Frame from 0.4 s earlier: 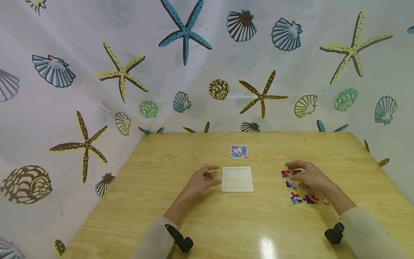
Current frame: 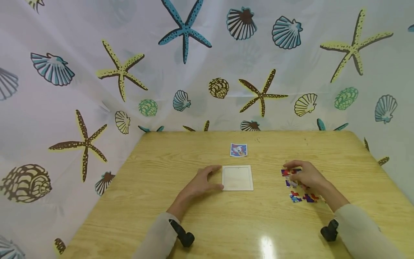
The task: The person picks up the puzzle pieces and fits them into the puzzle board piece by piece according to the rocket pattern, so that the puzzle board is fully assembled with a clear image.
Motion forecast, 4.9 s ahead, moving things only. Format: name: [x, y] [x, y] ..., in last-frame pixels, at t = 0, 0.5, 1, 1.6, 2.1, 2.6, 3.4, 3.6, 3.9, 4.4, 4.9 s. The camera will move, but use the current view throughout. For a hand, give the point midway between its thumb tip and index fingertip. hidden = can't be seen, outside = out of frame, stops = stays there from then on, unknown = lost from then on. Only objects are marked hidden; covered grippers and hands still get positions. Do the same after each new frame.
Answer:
red and purple corner puzzle piece: [285, 173] [286, 173] [284, 173] [267, 166] [250, 165] [241, 165] [232, 172] [231, 171] stops
right hand: [268, 167] [267, 169] [266, 169] [252, 163] [237, 163] [228, 163] [221, 168] [220, 167] stops

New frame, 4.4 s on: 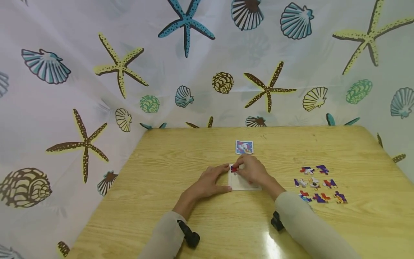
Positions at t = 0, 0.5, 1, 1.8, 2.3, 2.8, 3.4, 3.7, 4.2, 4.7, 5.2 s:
right hand: [222, 166] [222, 166] [228, 162] [243, 158] [257, 156] [272, 158] [284, 158] [288, 159] [289, 162] stops

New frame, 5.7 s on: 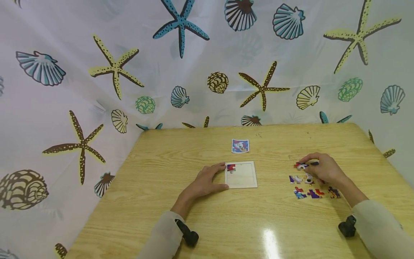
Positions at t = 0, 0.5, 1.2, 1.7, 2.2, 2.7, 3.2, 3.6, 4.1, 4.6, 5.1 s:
red, white and navy edge puzzle piece: [301, 165] [299, 162] [283, 157] [267, 158] [253, 160] [245, 162] [240, 166] stops
right hand: [282, 162] [281, 160] [266, 157] [252, 157] [239, 158] [232, 160] [228, 163] stops

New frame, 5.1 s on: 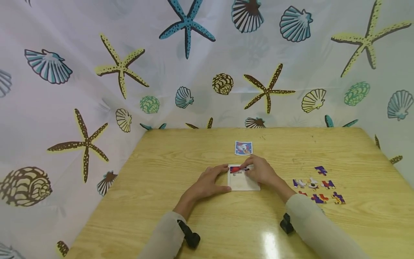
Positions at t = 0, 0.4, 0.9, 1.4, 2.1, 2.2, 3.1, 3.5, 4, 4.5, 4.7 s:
right hand: [229, 166] [230, 165] [236, 160] [245, 158] [259, 156] [262, 156] [284, 158] [295, 161] stops

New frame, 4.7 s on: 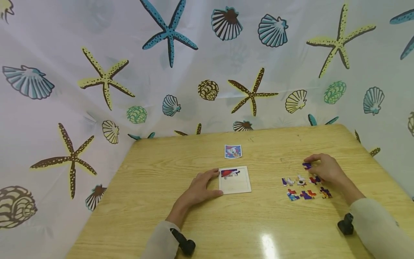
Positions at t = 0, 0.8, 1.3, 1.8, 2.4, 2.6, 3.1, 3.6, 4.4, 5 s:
dark purple corner puzzle piece: [307, 166] [307, 168] [305, 169] [304, 169] [296, 165] [291, 164] [278, 163] [267, 164] [248, 169] [243, 172]
right hand: [286, 162] [286, 163] [285, 164] [284, 165] [276, 163] [272, 162] [261, 161] [250, 162] [234, 166] [229, 168]

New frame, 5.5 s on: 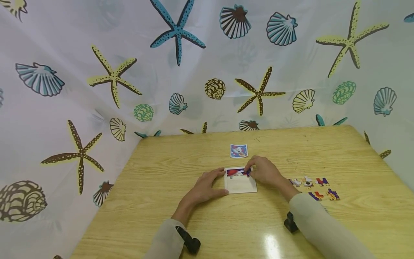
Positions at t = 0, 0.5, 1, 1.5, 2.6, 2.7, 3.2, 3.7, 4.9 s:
right hand: [233, 168] [233, 169] [234, 169] [236, 163] [256, 168] [259, 169] [271, 170] [274, 175] [271, 174]

